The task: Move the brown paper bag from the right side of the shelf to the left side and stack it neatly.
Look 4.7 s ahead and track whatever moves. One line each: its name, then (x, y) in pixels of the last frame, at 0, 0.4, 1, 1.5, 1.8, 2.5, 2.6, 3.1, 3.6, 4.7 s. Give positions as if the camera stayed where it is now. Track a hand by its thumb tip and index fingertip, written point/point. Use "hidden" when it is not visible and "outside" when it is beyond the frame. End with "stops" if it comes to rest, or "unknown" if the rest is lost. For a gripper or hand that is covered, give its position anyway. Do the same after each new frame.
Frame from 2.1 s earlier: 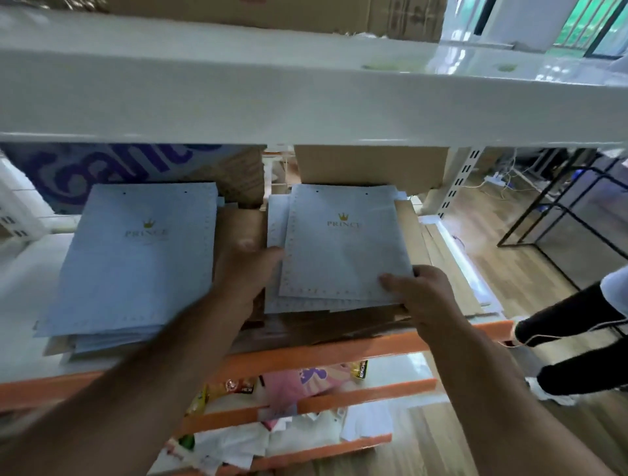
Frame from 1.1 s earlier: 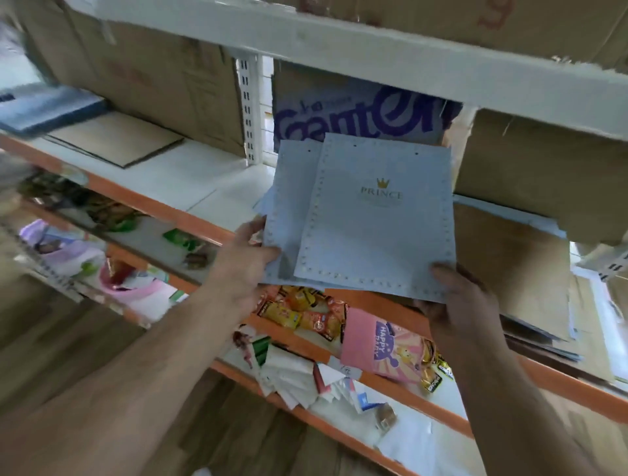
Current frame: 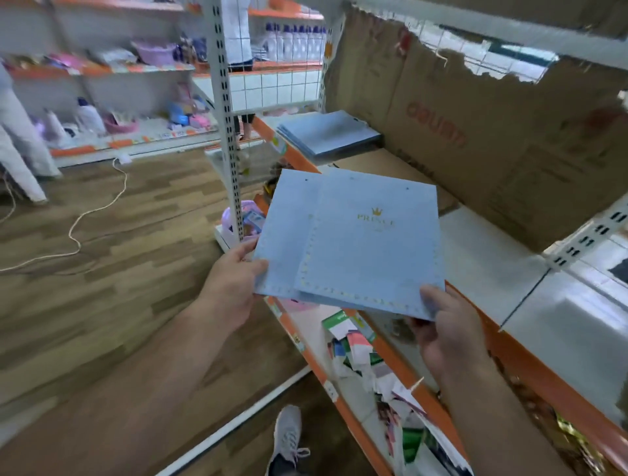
light blue Prince paper bags: (353, 240) (338, 170) (344, 136) (341, 130) (339, 132) (330, 124) stops
left hand: (267, 263)/(267, 240) (270, 179)/(280, 164) (289, 129)/(293, 120) (299, 117)/(303, 106) (301, 123)/(302, 119) (280, 137)/(293, 126) (280, 136)/(292, 126) (280, 135)/(286, 126) (281, 127)/(296, 110) (207, 359)/(260, 354)
right hand: (416, 286)/(411, 274) (380, 194)/(379, 184) (368, 152)/(365, 145) (343, 140)/(347, 137) (344, 140)/(345, 138) (335, 138)/(335, 132) (331, 134)/(332, 130) (324, 136)/(333, 145) (292, 140)/(314, 142) (182, 403)/(212, 435)

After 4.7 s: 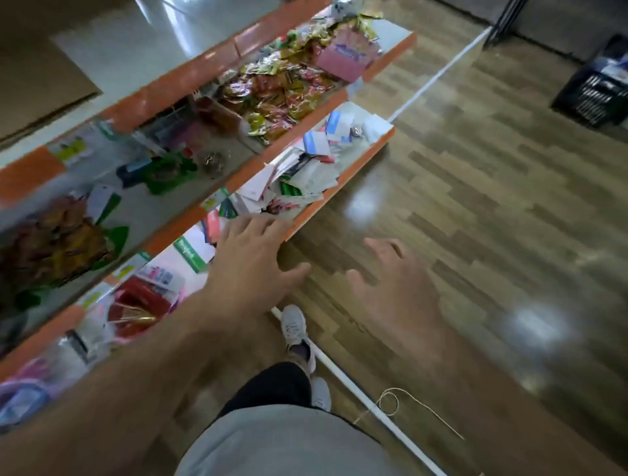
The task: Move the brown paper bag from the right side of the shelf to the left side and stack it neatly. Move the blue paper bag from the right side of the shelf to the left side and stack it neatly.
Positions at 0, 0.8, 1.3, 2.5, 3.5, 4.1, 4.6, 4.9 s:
light blue Prince paper bags: outside outside outside outside outside (144, 88) outside outside
left hand: (312, 258)/(295, 213) (414, 62)/(402, 42) outside outside outside (186, 163)/(142, 157) (8, 277)/outside outside
right hand: (352, 266)/(363, 236) (431, 69)/(441, 55) outside outside outside (216, 23)/(211, 24) (57, 90)/(44, 88) outside

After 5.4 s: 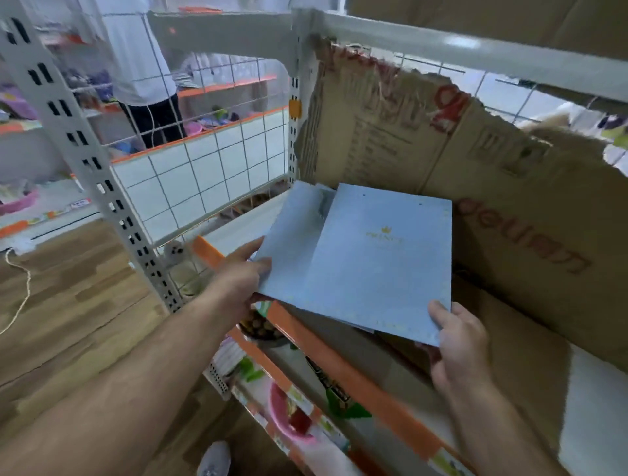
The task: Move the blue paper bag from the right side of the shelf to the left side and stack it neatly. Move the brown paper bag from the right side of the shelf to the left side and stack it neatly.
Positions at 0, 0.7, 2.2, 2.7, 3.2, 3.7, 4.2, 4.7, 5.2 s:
light blue Prince paper bags: (361, 260) (345, 253) (321, 233) stops
left hand: (269, 261)/(271, 238) (271, 229)/(268, 224) (247, 292)/(265, 253) outside outside unknown
right hand: (429, 301)/(420, 295) (372, 299)/(366, 291) (313, 341)/(340, 336) outside unknown

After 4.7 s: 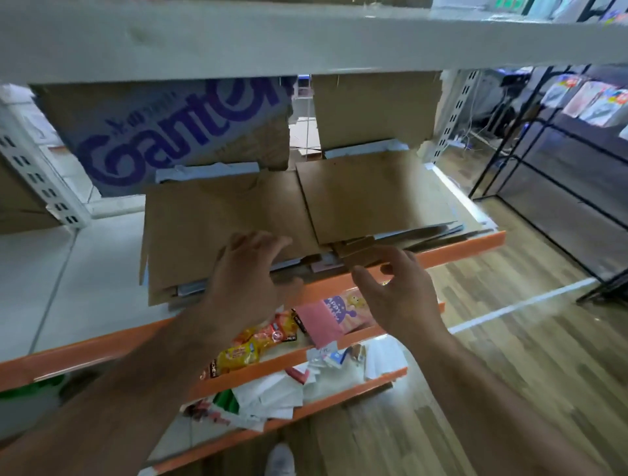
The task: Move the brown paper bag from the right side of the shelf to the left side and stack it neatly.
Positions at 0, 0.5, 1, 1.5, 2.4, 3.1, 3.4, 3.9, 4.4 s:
brown paper bag with cord handle: (226, 224) (226, 224) (223, 210) (221, 211) (215, 211) (47, 315) outside outside outside
plain brown paper bag: (373, 194) (373, 194) (376, 179) (378, 181) (379, 185) (266, 212) (87, 282) outside outside
left hand: (304, 280)/(289, 241) (300, 262)/(291, 203) (285, 233)/(260, 209) (230, 231)/(217, 224) (201, 241)/(184, 236) (64, 390)/(30, 372) outside outside outside
right hand: (355, 264)/(363, 252) (353, 244)/(356, 211) (355, 206)/(358, 210) (383, 211)/(405, 209) (383, 207)/(386, 202) (294, 248)/(297, 233) (98, 344)/(114, 324) outside outside

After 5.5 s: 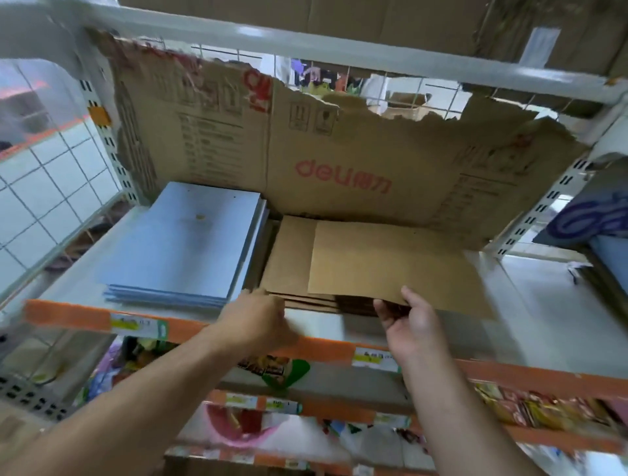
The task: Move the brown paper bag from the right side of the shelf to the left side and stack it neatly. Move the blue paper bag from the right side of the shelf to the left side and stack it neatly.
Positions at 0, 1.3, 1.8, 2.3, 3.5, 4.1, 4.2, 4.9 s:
plain brown paper bag: (394, 265) (341, 255) stops
left hand: (298, 325)/(285, 320) (278, 331)/(279, 318) (272, 341)/(280, 309) (226, 453)/(240, 408) outside outside outside outside
right hand: (395, 286)/(395, 280) (345, 316)/(357, 294) (317, 312)/(339, 285) outside/(307, 465) outside outside outside outside

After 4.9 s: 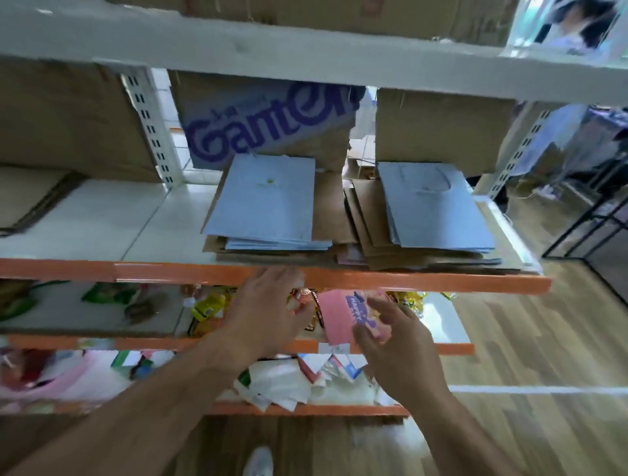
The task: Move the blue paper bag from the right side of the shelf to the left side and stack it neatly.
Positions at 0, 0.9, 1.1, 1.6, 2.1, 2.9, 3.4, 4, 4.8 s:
light blue Prince paper bags with cord handles: (267, 199) (276, 201) (283, 202) (287, 206) (285, 204) (228, 245) (36, 273) outside outside
left hand: (312, 302)/(301, 281) (255, 209)/(232, 190) (261, 203)/(238, 190) (245, 204)/(246, 205) (228, 211)/(231, 194) (120, 306)/(119, 281) outside outside outside
right hand: (356, 320)/(367, 293) (304, 212)/(304, 207) (318, 213)/(323, 202) (328, 213)/(331, 207) (324, 215)/(326, 214) (305, 260)/(303, 248) (128, 275)/(120, 272) outside outside

